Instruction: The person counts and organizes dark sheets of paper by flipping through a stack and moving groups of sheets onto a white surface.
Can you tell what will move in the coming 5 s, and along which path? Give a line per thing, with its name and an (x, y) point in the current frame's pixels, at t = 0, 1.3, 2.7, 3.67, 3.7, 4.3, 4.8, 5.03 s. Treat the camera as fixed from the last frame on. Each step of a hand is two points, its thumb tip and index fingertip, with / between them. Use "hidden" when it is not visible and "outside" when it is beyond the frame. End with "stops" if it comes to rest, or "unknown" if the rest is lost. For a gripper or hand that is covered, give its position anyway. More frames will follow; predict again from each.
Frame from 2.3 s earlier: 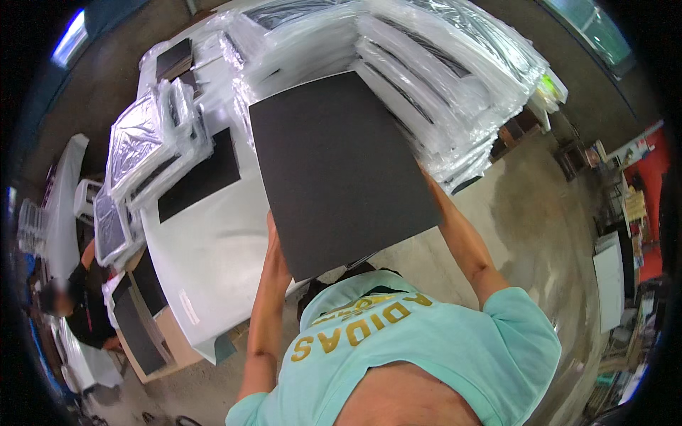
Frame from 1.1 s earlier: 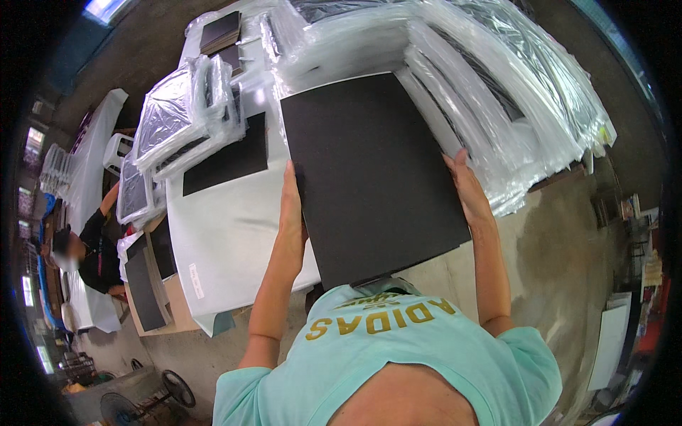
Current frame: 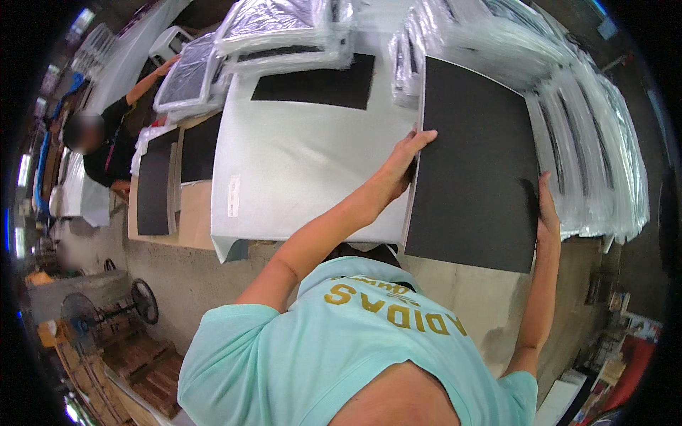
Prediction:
stack of black sheets: (474, 165) (328, 141) (333, 169) (318, 173) stops
left hand: (435, 134)/(436, 134) (300, 115)/(283, 101) (351, 118)/(353, 101) (322, 119)/(317, 100) (323, 119)/(318, 100) (326, 119)/(318, 107) (328, 118)/(329, 100) (328, 118)/(331, 102)
right hand: (546, 170)/(519, 174) (314, 126)/(351, 99) (353, 226)/(353, 198) (345, 221)/(344, 204) (347, 221)/(346, 204) (354, 218)/(354, 203) stops

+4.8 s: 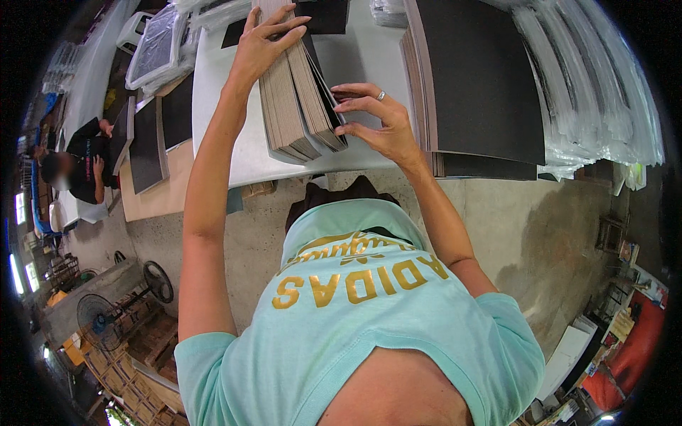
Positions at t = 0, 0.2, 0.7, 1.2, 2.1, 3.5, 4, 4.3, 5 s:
right hand: (339, 132)/(337, 111) (337, 133)/(334, 111) (338, 134)/(338, 118) (337, 132)/(340, 117) (332, 134)/(337, 119) (333, 135)/(338, 118) (336, 134)/(335, 117) (333, 140)/(329, 128) (327, 139)/(328, 123)

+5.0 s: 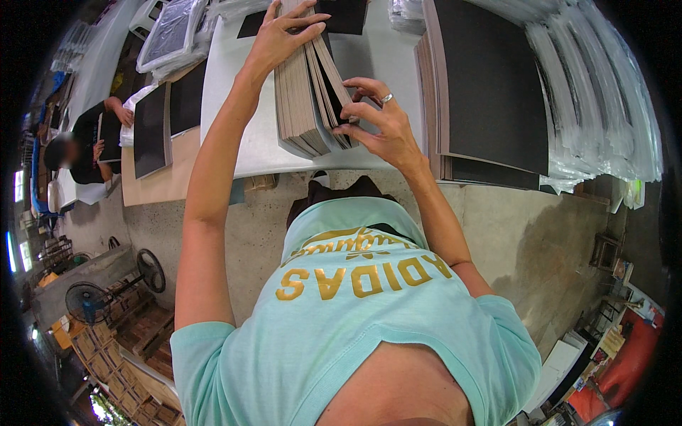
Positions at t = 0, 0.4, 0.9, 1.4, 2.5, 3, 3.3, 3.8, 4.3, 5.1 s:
right hand: (339, 133)/(342, 118) (337, 133)/(344, 117) (339, 132)/(346, 116) (339, 131)/(345, 116) (326, 138)/(334, 116) (325, 133)/(334, 115) (326, 133)/(335, 114) (328, 136)/(332, 119) (324, 133)/(331, 116) (319, 135)/(327, 117)

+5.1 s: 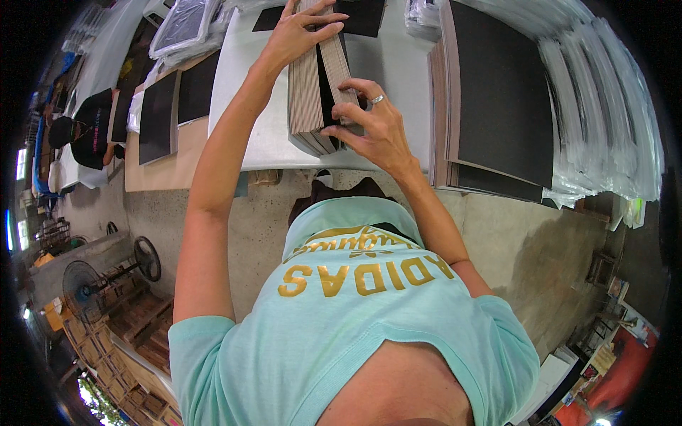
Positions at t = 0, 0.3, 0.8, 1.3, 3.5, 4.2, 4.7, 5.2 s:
stack of black sheets: (319, 83) (321, 82) (319, 83) (318, 83) (277, 74) (198, 146) (166, 199) (158, 230)
batch of black sheets: hidden hidden hidden hidden (360, 57) (301, 61) (248, 74) (262, 97)
right hand: (329, 132)/(339, 115) (331, 131)/(338, 116) (334, 131)/(327, 117) (334, 132)/(321, 123) (338, 42)/(372, 25) (313, 47)/(328, 32) (293, 49)/(297, 45) (289, 91)/(297, 87)

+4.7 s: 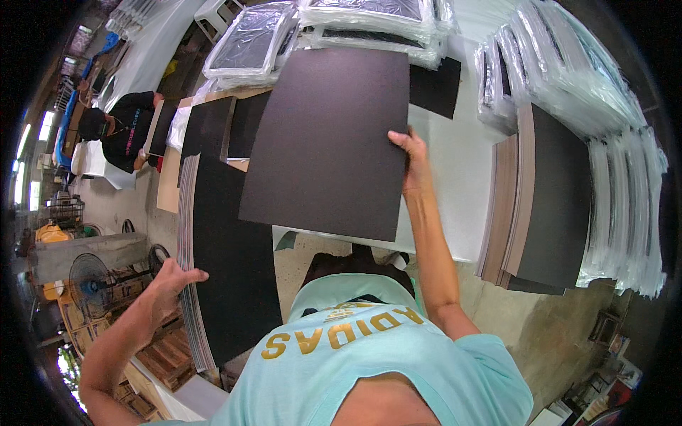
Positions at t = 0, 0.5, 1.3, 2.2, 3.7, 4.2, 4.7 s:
stack of black sheets: (226, 261) (217, 295) (315, 181) (316, 167) (450, 180) (456, 199) (457, 223)
batch of black sheets: (332, 144) (330, 160) (330, 167) stops
left hand: (206, 276)/(187, 262) (202, 322)/(184, 310) (259, 228)/(270, 181) (210, 174)/(192, 117) (466, 70)/(469, 54) (474, 214)/(491, 207) (475, 210)/(488, 197)
right hand: (391, 136)/(389, 123) (363, 162)/(367, 155) (374, 178)/(385, 121) (396, 191)/(400, 147) (422, 255)/(461, 246) (428, 287)/(464, 247) (451, 272)/(462, 258)

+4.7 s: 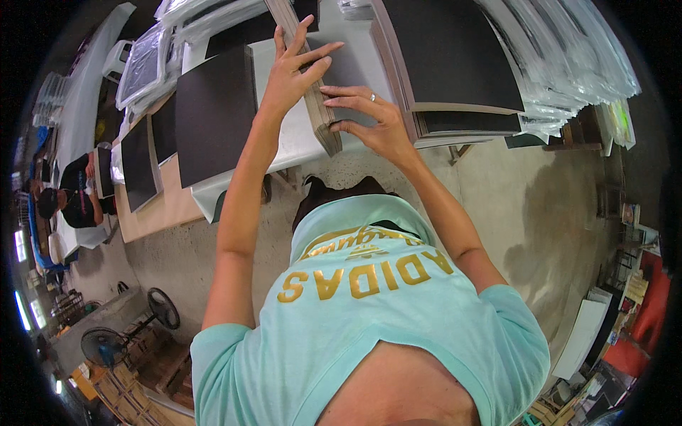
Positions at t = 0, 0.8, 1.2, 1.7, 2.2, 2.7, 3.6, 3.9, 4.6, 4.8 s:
right hand: (336, 130)/(327, 104) (340, 129)/(331, 107) (342, 128)/(334, 107) (343, 128)/(336, 110) stops

